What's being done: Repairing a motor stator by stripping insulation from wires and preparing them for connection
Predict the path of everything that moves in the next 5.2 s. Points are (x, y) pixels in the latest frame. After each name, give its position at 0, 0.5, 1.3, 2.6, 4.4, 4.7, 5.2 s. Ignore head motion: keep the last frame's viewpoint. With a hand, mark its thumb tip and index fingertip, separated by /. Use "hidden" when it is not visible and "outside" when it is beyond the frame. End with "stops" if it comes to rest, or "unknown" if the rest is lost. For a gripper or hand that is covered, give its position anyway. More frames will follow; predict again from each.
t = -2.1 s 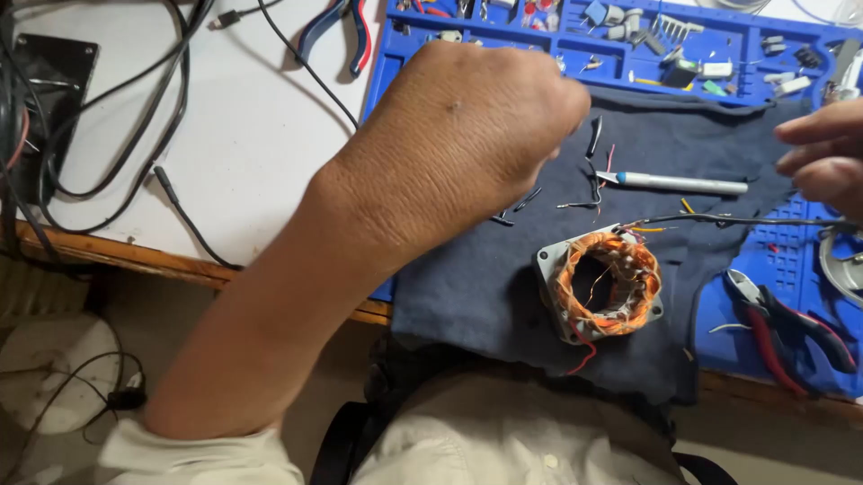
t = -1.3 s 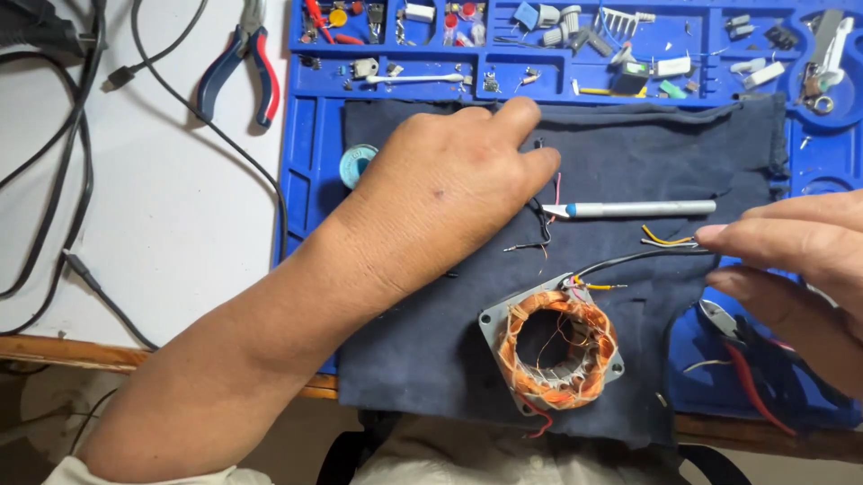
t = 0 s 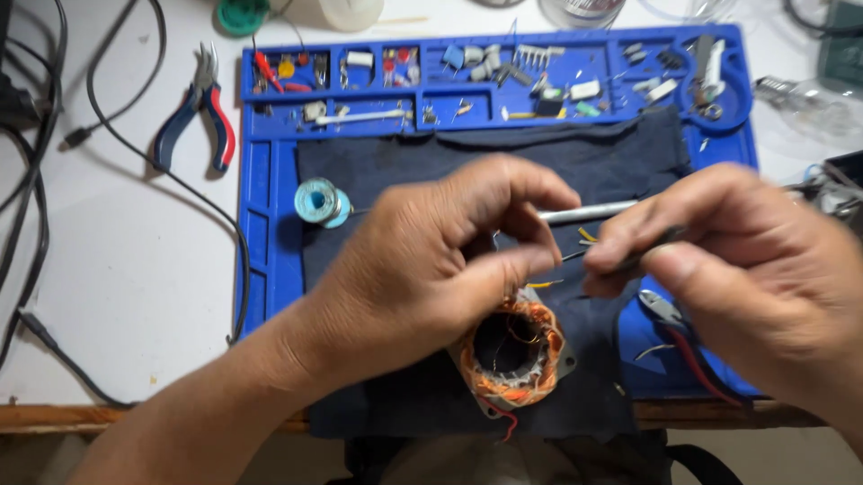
black insulation sleeve: (647, 249) (717, 263) (570, 273) (563, 276) (561, 174) stops
left hand: (549, 259)/(572, 206) (503, 299)/(506, 283) (512, 299)/(529, 301) (535, 285)/(525, 289) (358, 266)/(375, 278) (351, 255)/(362, 277) (581, 313)/(579, 298)
right hand: (662, 264)/(645, 243) (714, 276)/(696, 240) (602, 276)/(581, 253) (579, 284)/(574, 263) (638, 249)/(623, 205) (605, 252)/(587, 206) (598, 331)/(593, 277)

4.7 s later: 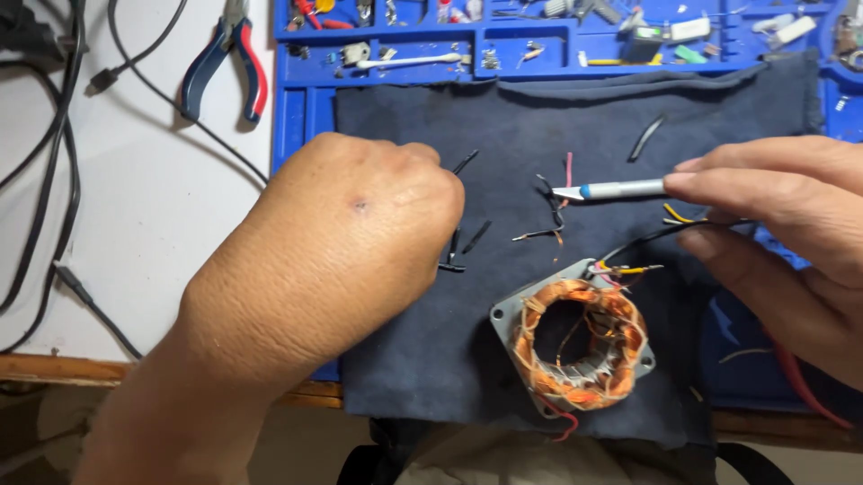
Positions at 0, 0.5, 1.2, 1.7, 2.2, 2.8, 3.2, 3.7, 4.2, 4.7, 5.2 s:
black insulation sleeve: hidden (693, 311) (682, 310) (689, 305) (711, 327) (721, 345) (718, 324) (710, 262) (691, 262) stops
left hand: (385, 224)/(396, 250) (680, 321)/(683, 303) (655, 304)/(655, 293) (645, 301)/(649, 296) (675, 317)/(649, 295) (687, 331)/(658, 308) (689, 317)/(647, 301) (577, 266)/(590, 248) (594, 275)/(609, 281) (611, 276)/(613, 273) (621, 274)/(605, 271)
right hand: (689, 237)/(672, 180) (680, 335)/(686, 272) (676, 326)/(680, 286) (674, 316)/(689, 279) (692, 353)/(692, 300) (693, 364)/(702, 326) (701, 343)/(708, 305) (719, 269)/(725, 245) (699, 266)/(697, 243) (694, 266)/(698, 247) (696, 261)/(704, 245)

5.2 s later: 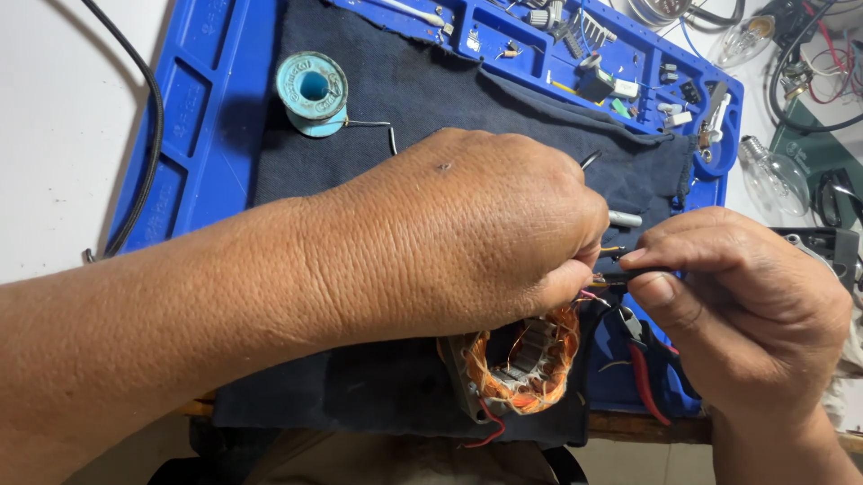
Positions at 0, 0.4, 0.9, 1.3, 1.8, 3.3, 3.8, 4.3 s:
left hand: (576, 279)/(551, 276) (573, 283)/(551, 259) (579, 286)/(546, 262) (586, 287)/(555, 261) (582, 281)/(576, 282) (580, 295)/(588, 298) (571, 286)/(564, 291) (570, 287)/(555, 287)
right hand: (639, 277)/(639, 265) (650, 272)/(644, 274) (638, 285)/(644, 268) (635, 284)/(636, 274) (662, 278)/(655, 265) (647, 280)/(643, 272) (642, 274)/(631, 276) (633, 277)/(634, 282)

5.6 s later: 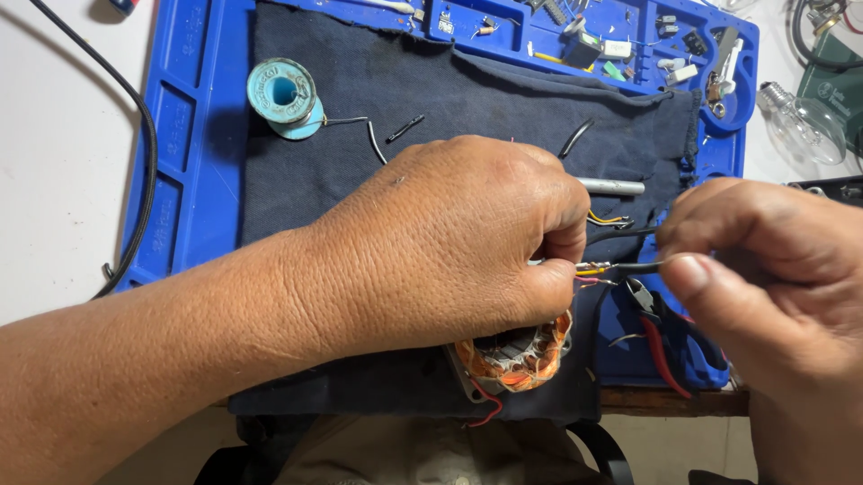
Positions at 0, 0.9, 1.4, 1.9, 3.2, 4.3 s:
black insulation sleeve: (639, 268) (562, 134) stops
left hand: (544, 279)/(546, 275) (552, 260)/(547, 270) (568, 246)/(561, 251) (554, 230)/(560, 239) (464, 379)/(394, 350) (477, 357)/(484, 370)
right hand: (672, 260)/(675, 273) (623, 196)/(610, 185) (618, 253)/(609, 231) (665, 243)/(640, 218) (615, 293)/(597, 268) (612, 234)/(597, 216)

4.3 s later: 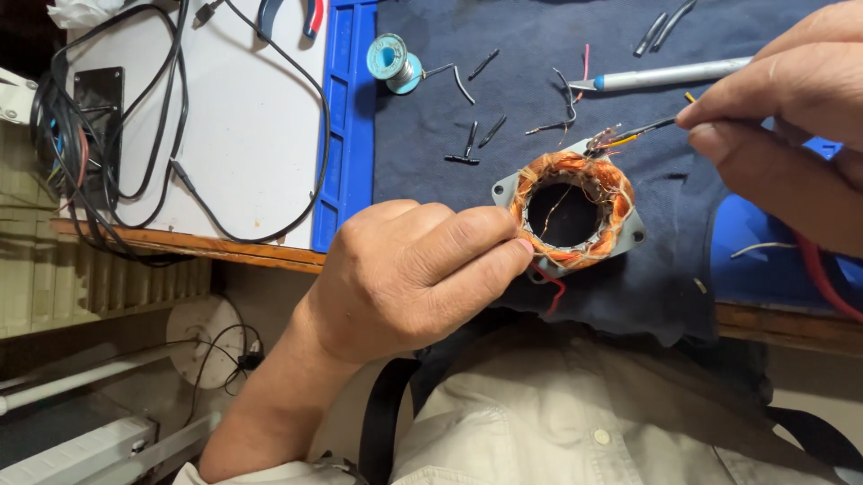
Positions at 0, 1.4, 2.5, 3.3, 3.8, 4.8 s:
thin black insulation sleeve: (492, 131) (492, 131) hidden (515, 233) (514, 234) (524, 237)
red lead wire: (558, 288) (570, 252) (583, 241) (560, 239) stops
left hand: (505, 237)/(514, 250) (491, 211)/(477, 218) (482, 160)/(486, 150) (506, 238)/(505, 224) (507, 239)/(506, 225) (508, 239)/(520, 228)
right hand: (711, 133)/(688, 117) (581, 254)/(600, 238) (602, 230)/(597, 221) (591, 242)/(582, 222) (590, 242)/(578, 224) (595, 240)/(591, 222)

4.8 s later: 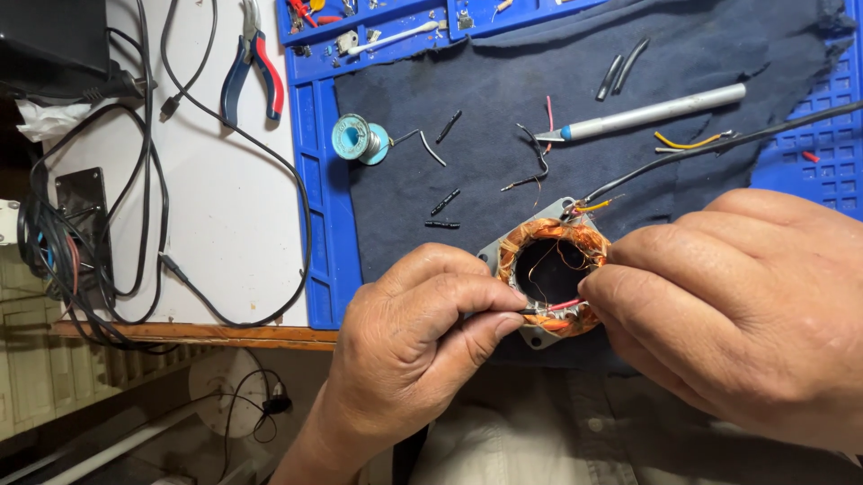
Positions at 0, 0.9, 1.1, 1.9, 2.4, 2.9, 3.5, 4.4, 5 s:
thin black insulation sleeve: (526, 310) (542, 308) (544, 310) (551, 319) (558, 314) (544, 316) (537, 310) (549, 287) (526, 289)
red lead wire: (566, 304) (568, 306) (569, 309) (570, 315) (573, 314) (585, 303) (547, 307) (557, 292) (564, 282)
left hand: (510, 312)/(520, 299) (533, 319)/(532, 299) (531, 326)/(539, 314) (535, 328)/(553, 341) (549, 323)/(538, 306) (543, 320)/(531, 310) (535, 307)/(518, 305) (548, 289)/(533, 282) (539, 288)/(520, 274)
right hand: (599, 305)/(593, 282) (601, 309)/(593, 285) (602, 307)/(592, 290) (601, 312)/(584, 297) (602, 311)/(590, 289) (592, 306)/(598, 284) (594, 309)/(576, 281) (588, 292)/(581, 270) (595, 296)/(578, 248)

